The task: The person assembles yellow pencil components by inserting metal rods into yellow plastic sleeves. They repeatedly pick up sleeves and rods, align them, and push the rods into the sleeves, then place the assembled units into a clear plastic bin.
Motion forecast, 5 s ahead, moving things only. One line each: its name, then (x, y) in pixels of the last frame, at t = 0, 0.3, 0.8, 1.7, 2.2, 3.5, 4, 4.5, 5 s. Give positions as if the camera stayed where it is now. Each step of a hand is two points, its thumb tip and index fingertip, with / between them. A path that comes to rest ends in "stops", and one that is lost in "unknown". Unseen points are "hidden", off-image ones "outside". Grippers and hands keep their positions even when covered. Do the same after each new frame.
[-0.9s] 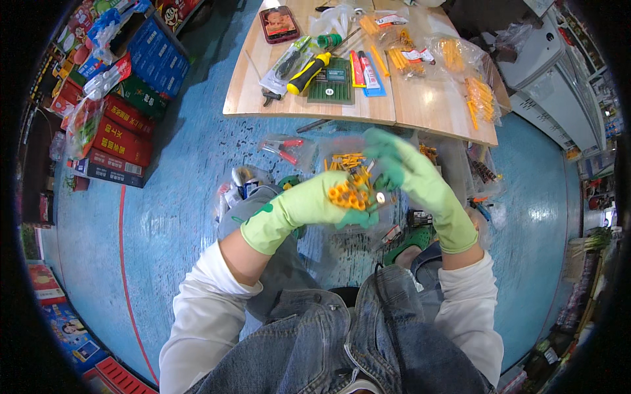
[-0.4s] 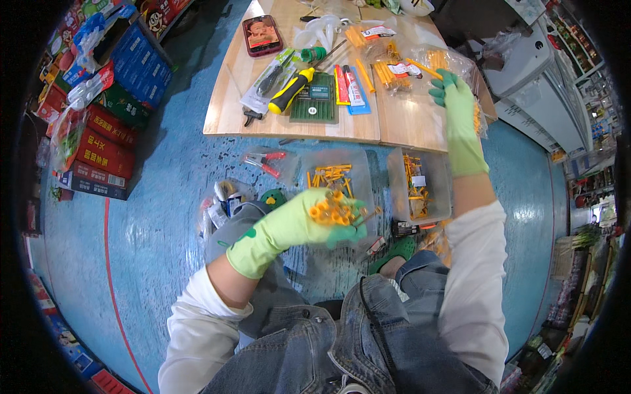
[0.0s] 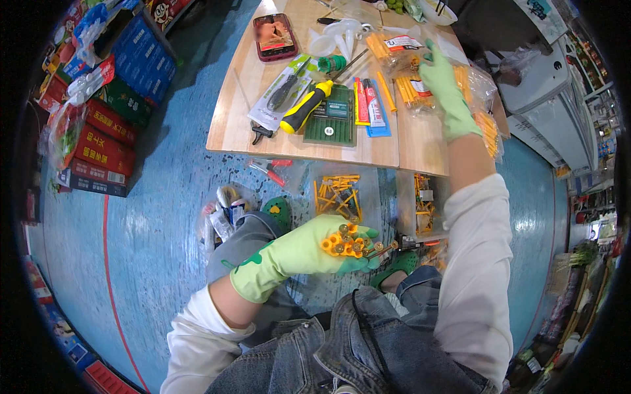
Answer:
bunch of yellow sleeves with metal screws: (347, 243) (348, 258) (302, 225) (332, 229) (301, 201) (279, 258) (269, 259) (275, 260) (291, 243)
left hand: (364, 267)/(376, 241) (368, 284)/(379, 257) (328, 250)/(347, 217) (359, 253)/(366, 235) (333, 220)/(336, 207) (261, 213)/(254, 250) (247, 205)/(241, 237) (249, 198)/(241, 223) (266, 182)/(281, 204)
right hand: (426, 63)/(426, 45) (414, 52)/(411, 25) (296, 39)/(274, 31) (299, 39)/(272, 27) (311, 1)/outside (337, 207)/(334, 200) (337, 241)/(337, 232) (335, 193)/(333, 183) (343, 188)/(347, 188)

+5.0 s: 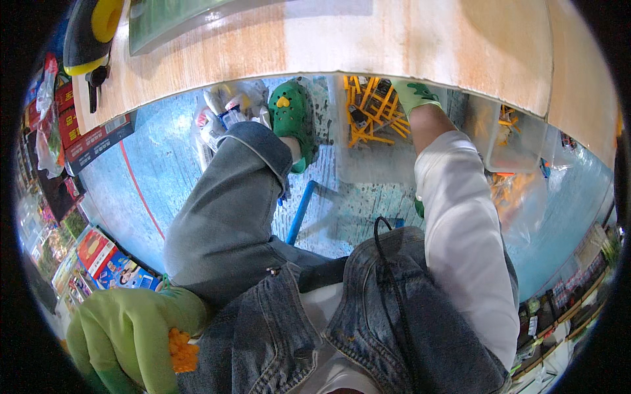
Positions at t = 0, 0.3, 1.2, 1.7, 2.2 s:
bunch of yellow sleeves with metal screws: (181, 351) (178, 350) (115, 323) (201, 248) (155, 315)
yellow plastic sleeve: hidden hidden (441, 134) (457, 208) (280, 330)
right hand: (389, 61)/(396, 61) (383, 68)/(393, 71) (453, 138)/(442, 113) (500, 242)/(481, 184) (428, 282)/(397, 202)

